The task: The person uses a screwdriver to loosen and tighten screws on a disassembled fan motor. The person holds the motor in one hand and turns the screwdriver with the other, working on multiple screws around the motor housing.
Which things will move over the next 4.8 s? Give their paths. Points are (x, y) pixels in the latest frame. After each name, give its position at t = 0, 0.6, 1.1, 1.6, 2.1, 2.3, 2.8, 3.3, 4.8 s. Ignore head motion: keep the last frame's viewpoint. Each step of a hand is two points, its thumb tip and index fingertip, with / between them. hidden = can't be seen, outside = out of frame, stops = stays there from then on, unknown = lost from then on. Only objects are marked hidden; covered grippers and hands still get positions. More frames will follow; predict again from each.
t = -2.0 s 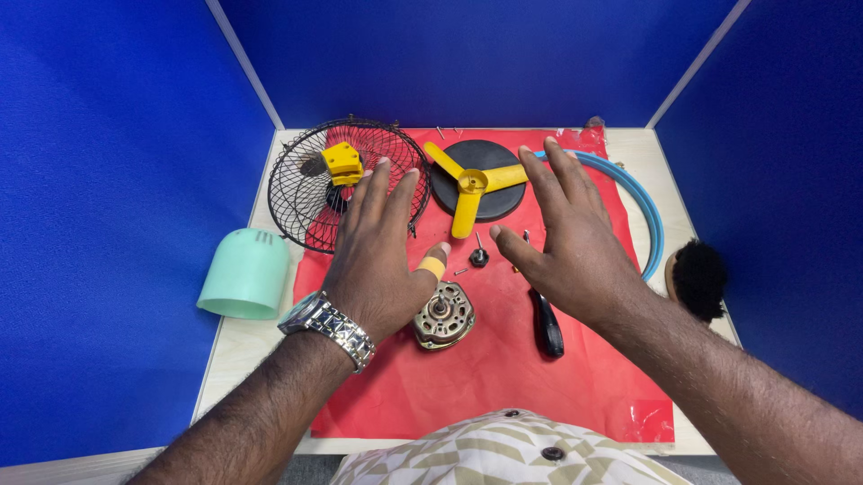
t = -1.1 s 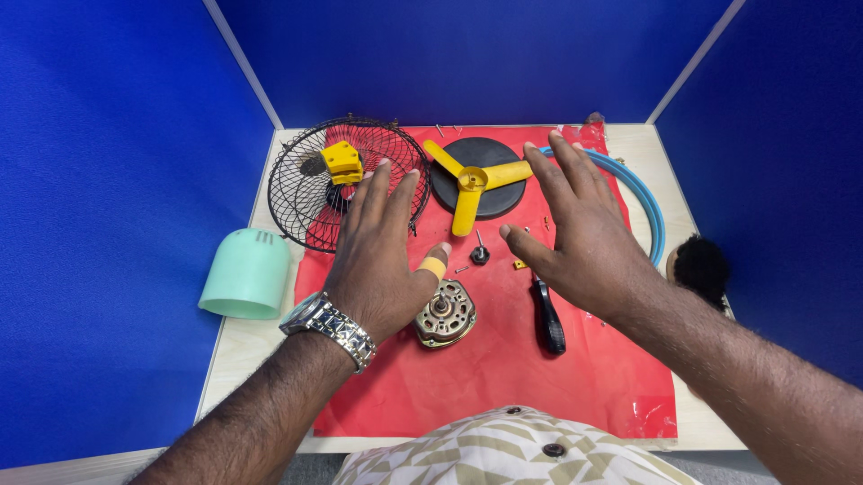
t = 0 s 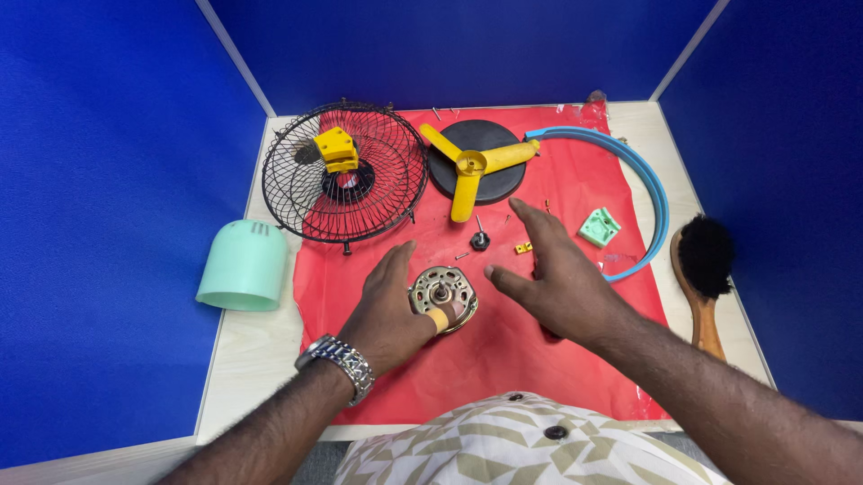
brass-colored fan motor: (444, 296) (451, 294) (463, 275) (455, 229) (432, 208) (431, 223) (432, 226) (429, 229) (433, 258)
black-handled screwdriver: (540, 284) (540, 284) (540, 279) (539, 238) (542, 247) (540, 265) (530, 264) (557, 275) (553, 206)
left hand: (452, 316)/(405, 247) (465, 328)/(430, 270) (483, 281)/(445, 268) (432, 192)/(456, 196) (383, 151)/(428, 163) (385, 172)/(432, 184) (386, 177)/(431, 188) (394, 173)/(430, 191) (396, 227)/(446, 247)
right hand: (494, 278)/(515, 199) (487, 304)/(502, 259) (537, 313)/(566, 268) (582, 250)/(562, 255) (587, 235)/(544, 261) (570, 254)/(540, 274) (560, 258)/(544, 278) (606, 276)/(596, 302) (581, 225)/(611, 185)

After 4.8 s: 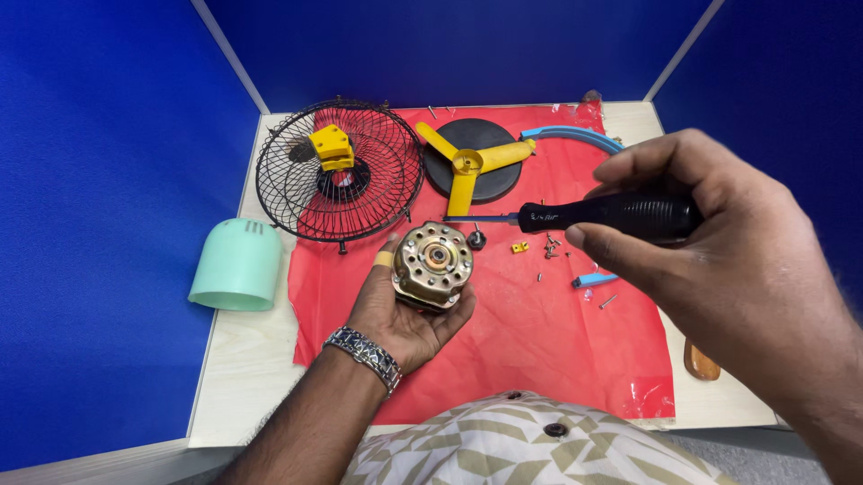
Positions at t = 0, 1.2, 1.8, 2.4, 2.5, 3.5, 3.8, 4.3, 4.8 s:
brass-colored fan motor: (433, 265) (439, 265) (432, 260) (385, 234) (389, 233) (397, 237) (397, 236) (401, 241) (403, 243)
black-handled screwdriver: (556, 217) (568, 190) (571, 195) (536, 269) (540, 277) (550, 283) (552, 278) (549, 295) (551, 290)
left hand: (395, 233)/(445, 252) (394, 228)/(444, 244) (388, 222)/(429, 241) (349, 197)/(377, 202) (358, 196)/(385, 205) (376, 200)/(391, 203) (373, 198)/(390, 201) (387, 204)/(397, 205) (389, 206)/(400, 210)
right hand: (582, 230)/(611, 189) (605, 168)/(665, 124) (606, 165)/(663, 161) (582, 271)/(569, 306) (586, 274)/(546, 306) (555, 297)/(562, 306) (565, 298)/(555, 278) (569, 293)/(540, 292) (553, 313)/(538, 265)

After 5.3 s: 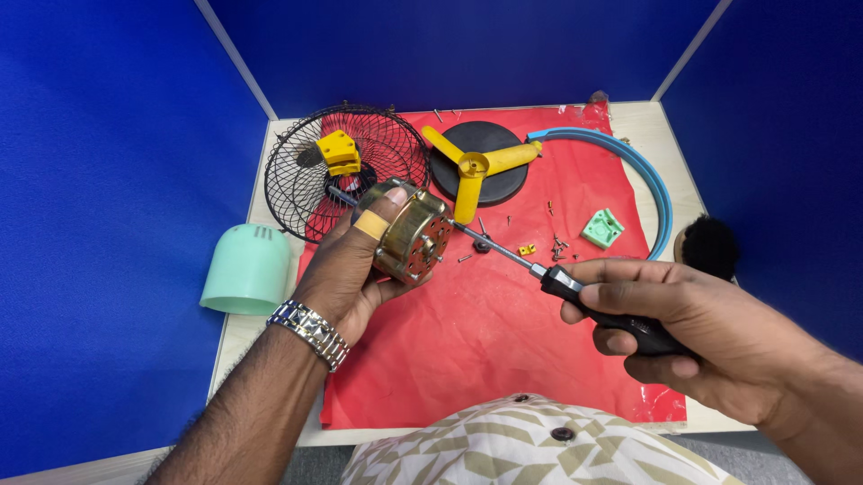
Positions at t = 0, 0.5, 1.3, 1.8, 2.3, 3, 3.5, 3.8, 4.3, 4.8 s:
left hand: (395, 193)/(406, 198) (392, 196)/(402, 202) (392, 203)/(401, 207) (392, 199)/(395, 206) (398, 204)/(404, 211) (390, 203)/(397, 214) stops
right hand: (590, 290)/(572, 293) (580, 293)/(569, 315) (590, 289)/(579, 301) (581, 297)/(582, 302) (582, 302)/(588, 286) (592, 292)/(594, 294) (605, 302)/(603, 290) (571, 297)/(576, 267) (567, 307)/(575, 264) (571, 306)/(579, 266)

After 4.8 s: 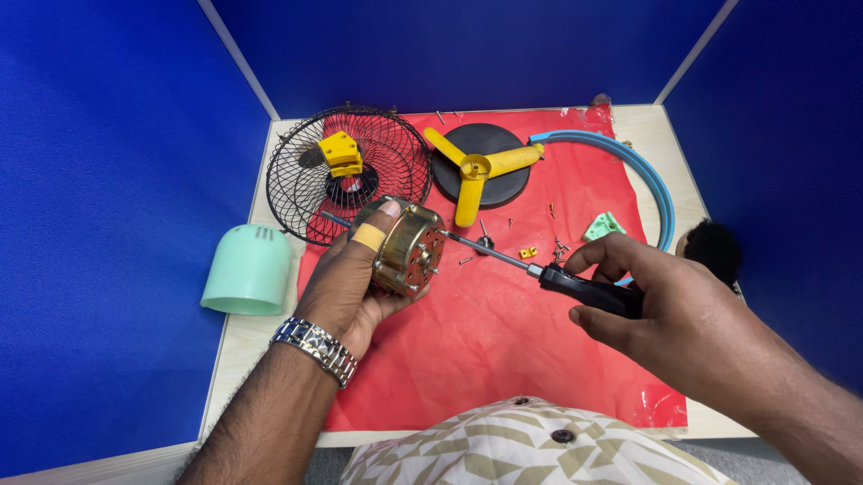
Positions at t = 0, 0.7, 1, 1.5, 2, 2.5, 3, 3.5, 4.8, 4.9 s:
right hand: (571, 312)/(579, 272) (592, 305)/(589, 297) (570, 316)/(567, 270) (567, 318)/(567, 291) (582, 310)/(584, 290) (579, 309)/(580, 275) (582, 297)/(580, 278) (585, 296)/(585, 291) (578, 314)/(585, 282) (584, 309)/(592, 285)

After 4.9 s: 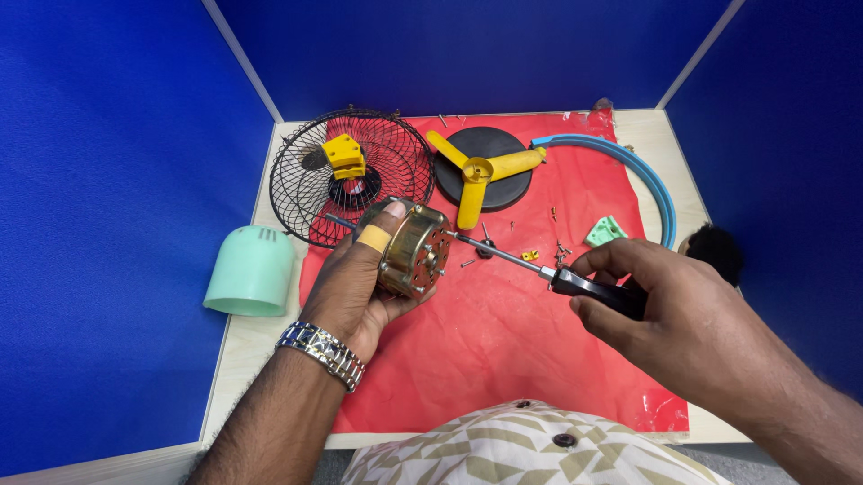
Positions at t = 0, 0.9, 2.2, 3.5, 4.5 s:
right hand: (588, 310)/(595, 287) (586, 306)/(586, 284) (586, 298)/(590, 278) (578, 306)/(579, 267) (578, 300)/(577, 270)

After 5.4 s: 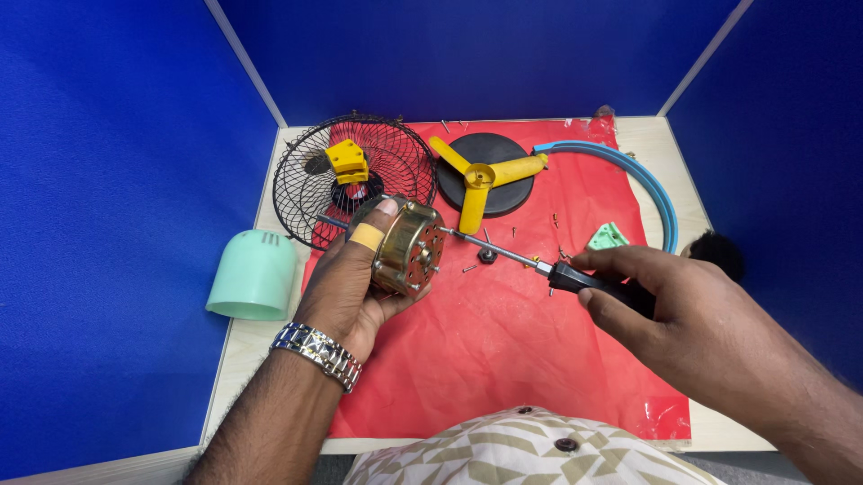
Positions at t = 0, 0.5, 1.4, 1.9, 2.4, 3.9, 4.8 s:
right hand: (581, 301)/(584, 266) (576, 306)/(578, 276) (582, 311)/(580, 272) (585, 307)/(590, 275) stops

